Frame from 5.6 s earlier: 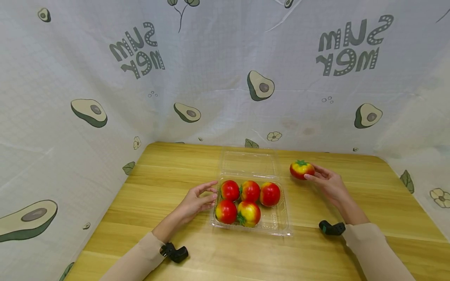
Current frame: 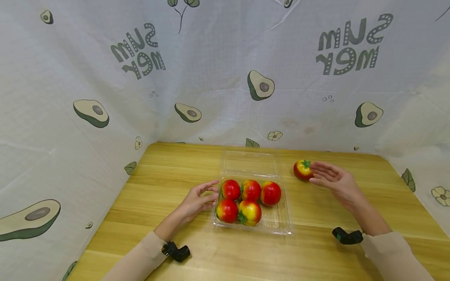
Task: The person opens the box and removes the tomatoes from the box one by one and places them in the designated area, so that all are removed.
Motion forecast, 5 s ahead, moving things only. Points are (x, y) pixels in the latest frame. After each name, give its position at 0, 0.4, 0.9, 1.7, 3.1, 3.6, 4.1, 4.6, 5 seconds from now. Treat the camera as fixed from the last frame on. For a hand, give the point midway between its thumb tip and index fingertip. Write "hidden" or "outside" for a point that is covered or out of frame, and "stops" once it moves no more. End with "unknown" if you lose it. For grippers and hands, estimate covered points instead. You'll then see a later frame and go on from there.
right hand: (323, 172) (317, 175) (306, 180) (292, 188) (266, 207) (261, 210) (260, 212) stops

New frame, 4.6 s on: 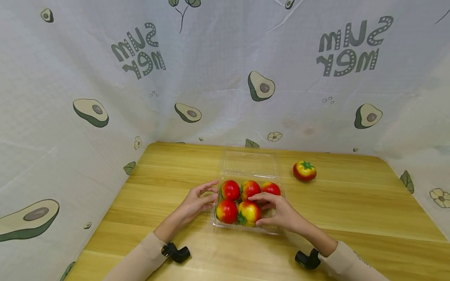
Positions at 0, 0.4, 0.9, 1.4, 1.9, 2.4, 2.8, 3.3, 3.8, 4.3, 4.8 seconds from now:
red and yellow tomato: (250, 213) (250, 214) (251, 214) (250, 214) (250, 214) (250, 213) (250, 213) (251, 211) (253, 208) (256, 205) (260, 203)
right hand: (260, 214) (260, 214) (259, 214) (259, 214) (259, 214) (260, 212) (261, 211) (263, 210) (266, 206) (270, 204) (274, 202)

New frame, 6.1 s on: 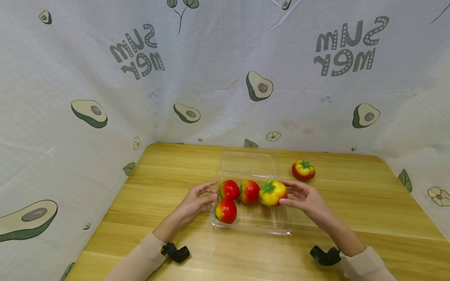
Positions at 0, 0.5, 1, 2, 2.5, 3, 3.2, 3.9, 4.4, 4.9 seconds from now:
red and yellow tomato: (273, 194) (280, 192) (287, 189) (298, 188) (303, 188) (308, 188) (310, 188) (316, 187) (320, 185) (324, 181)
right hand: (289, 192) (296, 191) (303, 189) (316, 189) (322, 189) (327, 189) (330, 189) (337, 187) (341, 186) (346, 183)

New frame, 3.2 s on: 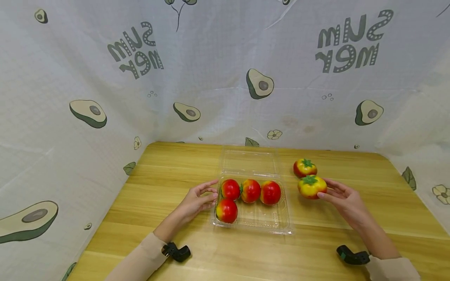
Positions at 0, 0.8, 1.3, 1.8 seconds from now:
red and yellow tomato: (311, 187) (318, 186) (321, 184) (326, 180)
right hand: (332, 188) (339, 187) (344, 185) (348, 182)

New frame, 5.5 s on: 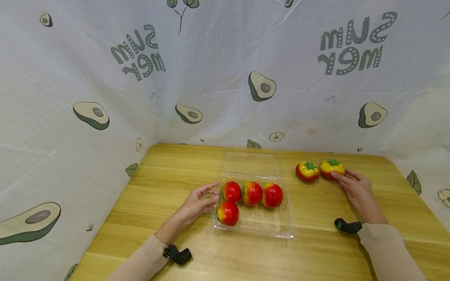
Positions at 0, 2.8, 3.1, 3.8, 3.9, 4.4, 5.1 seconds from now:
right hand: (348, 172) (361, 178) (360, 180) (346, 182) (343, 183) (331, 186) (312, 193)

